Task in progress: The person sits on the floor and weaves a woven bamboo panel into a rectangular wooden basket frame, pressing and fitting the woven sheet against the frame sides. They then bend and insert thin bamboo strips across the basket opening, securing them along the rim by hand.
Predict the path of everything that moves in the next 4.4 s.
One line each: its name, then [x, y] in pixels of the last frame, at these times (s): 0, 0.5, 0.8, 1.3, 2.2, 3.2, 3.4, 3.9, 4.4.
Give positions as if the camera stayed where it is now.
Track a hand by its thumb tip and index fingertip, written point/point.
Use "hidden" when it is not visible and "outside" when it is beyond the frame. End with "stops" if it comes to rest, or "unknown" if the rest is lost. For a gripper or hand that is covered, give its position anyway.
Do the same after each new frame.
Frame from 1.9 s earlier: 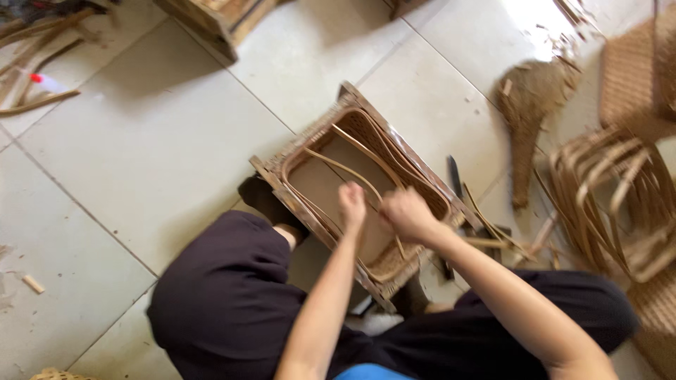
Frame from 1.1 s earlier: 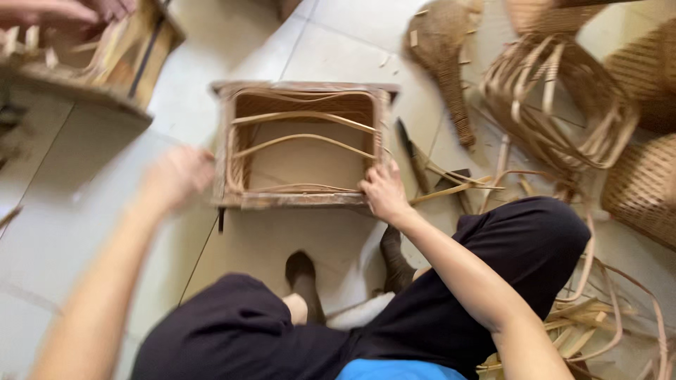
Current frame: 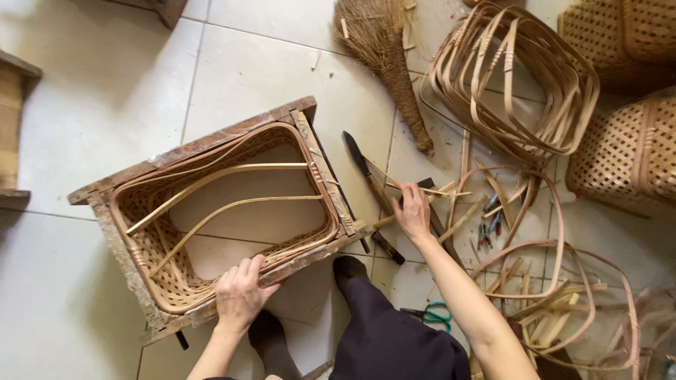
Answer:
wooden frame holding woven basket: [224, 216] [242, 219] [243, 218] [241, 224] [234, 231] [242, 226] [242, 226] [234, 228] [236, 230]
hammer with wooden handle: [437, 224] [437, 224] [437, 224] [437, 224] [428, 204] [288, 131] [300, 130] [368, 151] [405, 183]
thin dark curved bamboo strip: [410, 188] [380, 157] [376, 152] [387, 151] stops
left hand: [277, 288]/[261, 259] [299, 280]/[283, 251] [303, 279]/[285, 252] [303, 288]/[285, 261] [244, 174]/[217, 150] [252, 167]/[217, 149] [251, 166]/[218, 149] [250, 177]/[220, 149] [305, 291]/[290, 263]
right hand: [392, 195]/[394, 179] [386, 149]/[384, 140] [361, 140]/[364, 133] [369, 128]/[373, 123] [420, 205]/[431, 192] [308, 140]/[308, 126] [311, 138]/[321, 134] [366, 150]/[373, 145] [374, 184]/[381, 177]

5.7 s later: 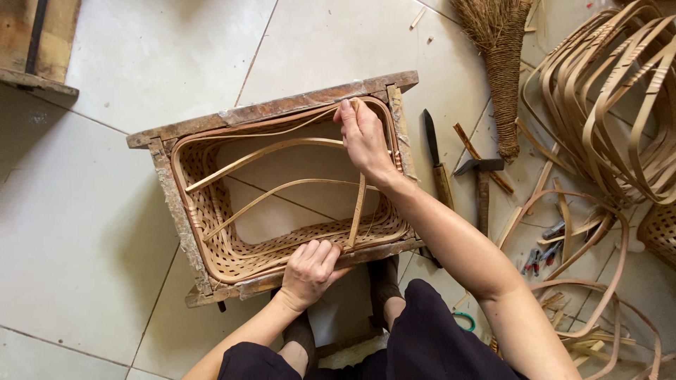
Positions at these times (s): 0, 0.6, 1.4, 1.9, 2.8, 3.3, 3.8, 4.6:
pale bamboo strip: [361, 190] [364, 190] [359, 192] [360, 192] [362, 198] [360, 169] [360, 181] [363, 171]
left hand: [345, 269]/[336, 248] [339, 252]/[334, 248] [336, 278]/[337, 246] [333, 182]/[318, 174] [300, 134]/[297, 123] [309, 280]/[304, 252] [315, 281]/[305, 258] [320, 262]/[311, 254]
right hand: [345, 101]/[340, 122] [355, 103]/[343, 120] [350, 112]/[344, 118] [333, 115]/[339, 122] [332, 146]/[334, 126] [338, 274]/[317, 250] [408, 162]/[402, 158] [342, 258]/[337, 250]

